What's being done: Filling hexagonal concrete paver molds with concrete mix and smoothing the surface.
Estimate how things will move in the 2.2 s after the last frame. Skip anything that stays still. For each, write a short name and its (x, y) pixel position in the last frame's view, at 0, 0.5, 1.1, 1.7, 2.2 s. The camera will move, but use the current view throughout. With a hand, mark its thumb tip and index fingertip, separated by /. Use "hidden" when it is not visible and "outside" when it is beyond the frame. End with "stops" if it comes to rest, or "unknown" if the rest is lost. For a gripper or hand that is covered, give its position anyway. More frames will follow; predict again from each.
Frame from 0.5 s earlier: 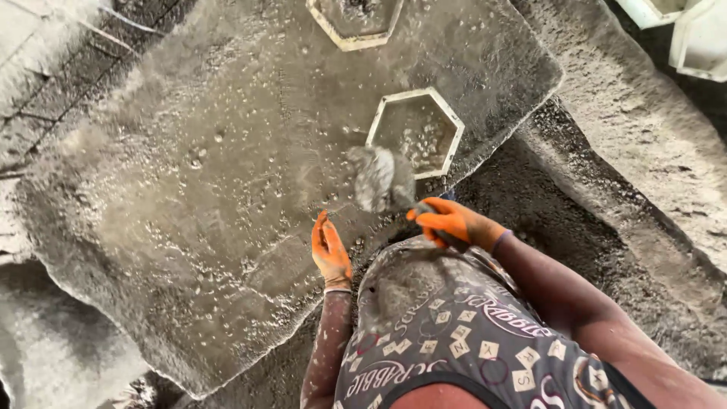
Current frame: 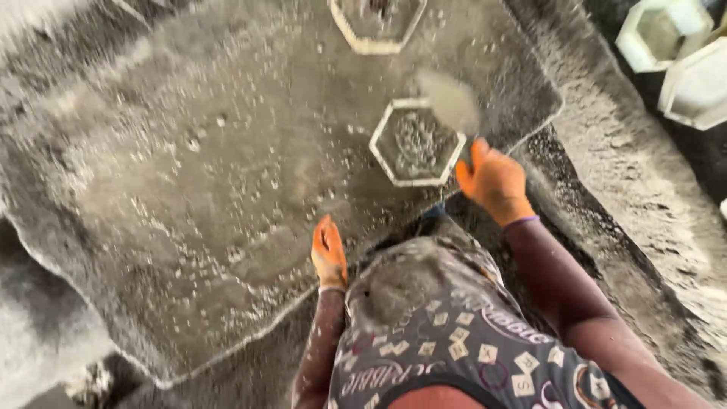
metal trowel: (457, 114) (443, 149) (530, 139) (563, 134) (549, 104)
white hexagonal paver mold: (417, 142) (417, 142) (417, 142) (427, 127) (453, 54)
left hand: (331, 226)/(327, 217) (344, 222)/(340, 215) (394, 190)/(388, 189) (421, 155)/(419, 160) (442, 107)/(439, 102)
right hand: (457, 165)/(475, 157) (456, 174)/(457, 178) (527, 170)/(525, 177) (561, 164)/(554, 167) (559, 135)/(552, 141)

